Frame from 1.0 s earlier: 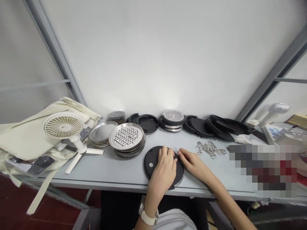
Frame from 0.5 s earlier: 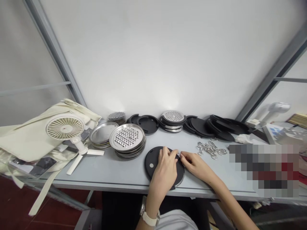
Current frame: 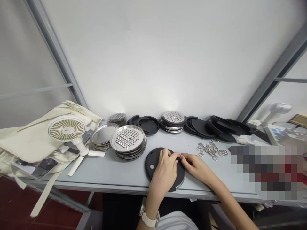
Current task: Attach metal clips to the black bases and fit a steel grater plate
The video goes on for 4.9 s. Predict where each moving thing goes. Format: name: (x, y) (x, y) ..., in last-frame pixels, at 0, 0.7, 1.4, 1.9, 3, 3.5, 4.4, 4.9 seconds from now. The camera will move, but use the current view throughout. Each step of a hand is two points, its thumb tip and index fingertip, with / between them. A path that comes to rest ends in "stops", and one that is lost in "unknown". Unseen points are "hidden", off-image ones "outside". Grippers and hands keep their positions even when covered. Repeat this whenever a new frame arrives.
right hand: (180, 157)/(184, 166) (181, 158)/(185, 165) (180, 159)/(185, 166) (180, 159)/(185, 166) (179, 156)/(180, 165) (180, 155)/(180, 161) (180, 158)/(182, 164) (180, 158)/(181, 165)

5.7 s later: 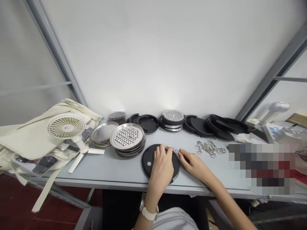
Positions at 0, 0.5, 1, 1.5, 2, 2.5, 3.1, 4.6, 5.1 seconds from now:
left hand: (169, 156)/(175, 152) (173, 158)/(179, 152) (170, 158)/(180, 154) (172, 156)/(181, 151) (172, 156)/(179, 149) (171, 156)/(178, 152) (170, 157)/(178, 152) (172, 156)/(178, 150) (171, 156)/(177, 153)
right hand: (179, 154)/(182, 162) (179, 155)/(180, 163) (179, 156)/(179, 163) (179, 153)/(177, 159) (177, 151)/(172, 153) (178, 152)/(177, 160) (178, 155)/(179, 162) (178, 152)/(176, 156) (179, 153)/(182, 159)

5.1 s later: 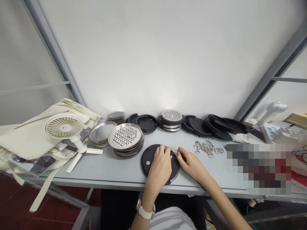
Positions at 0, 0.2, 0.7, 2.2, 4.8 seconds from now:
black round base with perforated steel face: (160, 164) (160, 164) (161, 164) (167, 163) (173, 114)
small metal clip: (177, 151) (178, 148) (196, 146) hidden hidden
left hand: (169, 156)/(175, 153) (170, 156)/(174, 153) (171, 154)/(174, 151) (160, 159)/(156, 150) (164, 160)/(168, 158)
right hand: (177, 153)/(180, 159) (179, 149)/(181, 155) (190, 144)/(196, 143) (176, 191)/(168, 151) (179, 110)/(180, 110)

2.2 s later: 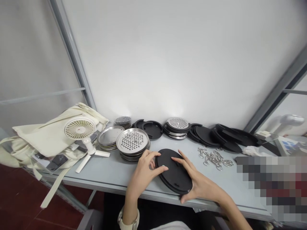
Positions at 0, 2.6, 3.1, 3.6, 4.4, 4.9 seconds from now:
black round base with perforated steel face: (174, 171) (179, 121) hidden hidden (178, 122) (179, 122)
left hand: (167, 166)/(162, 156) (171, 167)/(175, 165) (171, 167)/(175, 166) (171, 168)/(175, 166) (175, 175)/(179, 173) (112, 145)/(114, 143)
right hand: (182, 201)/(174, 158) (186, 118)/(186, 118) unknown

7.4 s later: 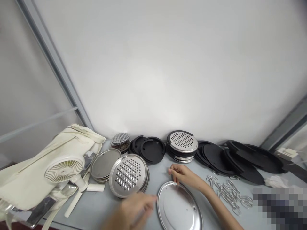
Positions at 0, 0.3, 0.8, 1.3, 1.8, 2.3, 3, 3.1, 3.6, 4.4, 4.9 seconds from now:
perforated steel grater plate: (120, 138) (120, 138) (121, 138) (121, 138) (120, 138) (136, 141) (185, 213) (182, 210) (178, 210) stops
left hand: (142, 194)/(151, 187) (121, 138)/(122, 139) (121, 141)/(122, 142) (121, 141)/(121, 141) (121, 137)/(121, 138) (132, 145)/(133, 145) (181, 229)/outside (177, 227)/(182, 229) (175, 222)/(177, 229) (172, 225)/(174, 222) (165, 219)/(167, 224)
right hand: (169, 169)/(171, 177) (169, 169)/(172, 176) (171, 170)/(175, 177) (172, 170)/(175, 178) (172, 170)/(175, 177) (172, 171)/(176, 178) (173, 172)/(174, 178) (173, 172)/(174, 178) (172, 171)/(175, 178) (172, 172)/(174, 178) (171, 194)/(167, 172)

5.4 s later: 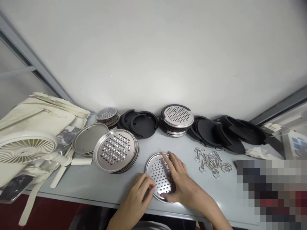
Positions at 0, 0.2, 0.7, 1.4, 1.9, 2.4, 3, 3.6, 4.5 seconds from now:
left hand: (151, 187)/(155, 190) (150, 186)/(154, 189) (152, 189)/(157, 191) (153, 190)/(159, 192) (154, 189)/(158, 192) (155, 189)/(158, 193) (155, 187)/(158, 193) (151, 187)/(153, 190) (151, 186)/(155, 183)
right hand: (164, 195)/(163, 154) (165, 193)/(163, 154) (166, 192)/(161, 158) (164, 190)/(161, 158) (164, 185)/(159, 159) (161, 181)/(159, 161) (159, 181)/(159, 160) (162, 192)/(166, 155) (163, 189)/(163, 157)

